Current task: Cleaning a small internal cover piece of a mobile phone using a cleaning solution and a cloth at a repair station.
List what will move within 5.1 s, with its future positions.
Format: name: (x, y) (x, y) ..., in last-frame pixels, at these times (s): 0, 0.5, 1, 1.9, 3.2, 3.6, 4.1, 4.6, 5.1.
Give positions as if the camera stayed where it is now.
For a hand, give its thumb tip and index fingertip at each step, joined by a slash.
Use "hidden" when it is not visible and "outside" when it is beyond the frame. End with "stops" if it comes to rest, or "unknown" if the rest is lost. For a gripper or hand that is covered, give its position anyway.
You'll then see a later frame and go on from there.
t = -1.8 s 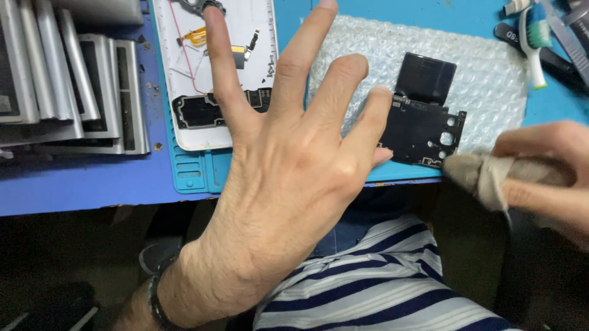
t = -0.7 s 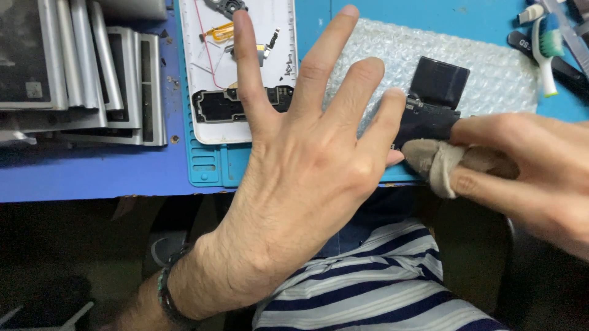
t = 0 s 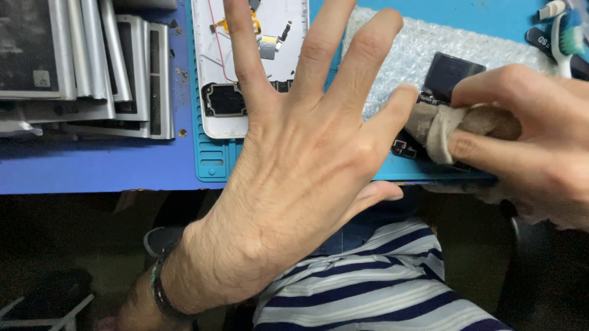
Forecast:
black phone internal cover: (438, 99) (440, 120) (439, 116) (456, 121) (453, 122) (450, 116) (467, 125) (444, 94) (439, 122)
grey-beige cleaning cloth: (448, 131) (483, 164) (437, 171) (477, 178) (479, 164) (437, 168) (521, 170) (448, 128) (508, 145)
left hand: (400, 196)/(389, 90) (399, 175)/(394, 82) (389, 155)/(384, 90) (406, 170)/(406, 82) (410, 167)/(409, 86) (411, 113)/(412, 84) (378, 130)/(407, 94) (455, 206)/(460, 160) (436, 173)/(457, 154)
right hand: (461, 165)/(456, 140) (475, 178)/(483, 156) (456, 183)/(450, 175) (475, 193)/(482, 168) (478, 181)/(486, 141) (454, 175)/(447, 176) (509, 187)/(536, 189) (462, 152)/(420, 122) (491, 159)/(540, 166)

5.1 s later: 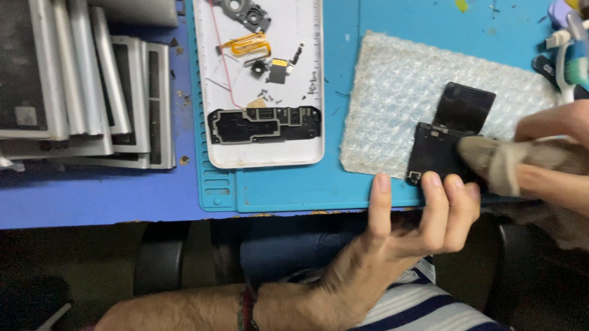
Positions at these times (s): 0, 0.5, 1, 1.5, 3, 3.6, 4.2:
black phone internal cover: (447, 144) (447, 117) (452, 144) (447, 118) (449, 146) (448, 145) (458, 137)
grey-beige cleaning cloth: (508, 164) (448, 149) (510, 165) (445, 152) (508, 179) (515, 159) (530, 217)
left hand: (443, 194)/(467, 178) (421, 193)/(469, 178) (451, 196)/(473, 180) (443, 200)/(472, 180) (451, 192)/(479, 180) (444, 193)/(481, 182) (444, 240)/(501, 179)
right hand: (492, 177)/(537, 184) (446, 177)/(443, 161) (508, 174)/(516, 143) (476, 168)/(463, 162) (496, 193)/(544, 210) (511, 183)/(517, 163) (541, 226)/(538, 192)

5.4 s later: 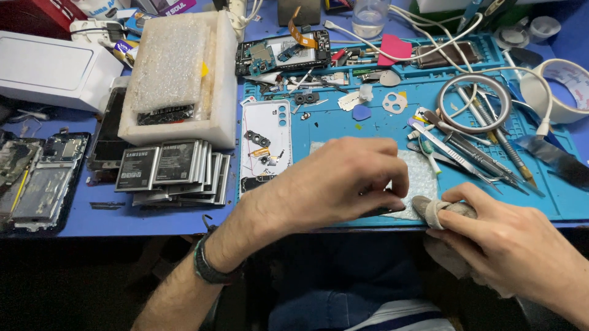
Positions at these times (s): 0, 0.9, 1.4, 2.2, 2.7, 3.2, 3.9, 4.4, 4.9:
black phone internal cover: (379, 204) (365, 195) (366, 195) (365, 199) (371, 199) (370, 171) (372, 185) (375, 178) (378, 181)
grey-beige cleaning cloth: (437, 213) (434, 203) (399, 213) (392, 194) (460, 239) (441, 201) (394, 176) (399, 182) (497, 226)
left hand: (402, 206)/(394, 197) (362, 221)/(362, 170) (367, 221)/(356, 171) (365, 226)/(354, 174) (362, 213)/(366, 166) (357, 149)/(361, 164) (391, 204)/(365, 141) (391, 204)/(363, 156) (393, 203)/(362, 161)
right hand: (440, 236)/(443, 227) (446, 216)/(427, 204) (427, 234)/(396, 209) (408, 216)/(394, 193) (452, 244)/(461, 226) (443, 218)/(453, 217) (445, 222)/(403, 188) (437, 213)/(411, 197) (462, 132)/(498, 114)

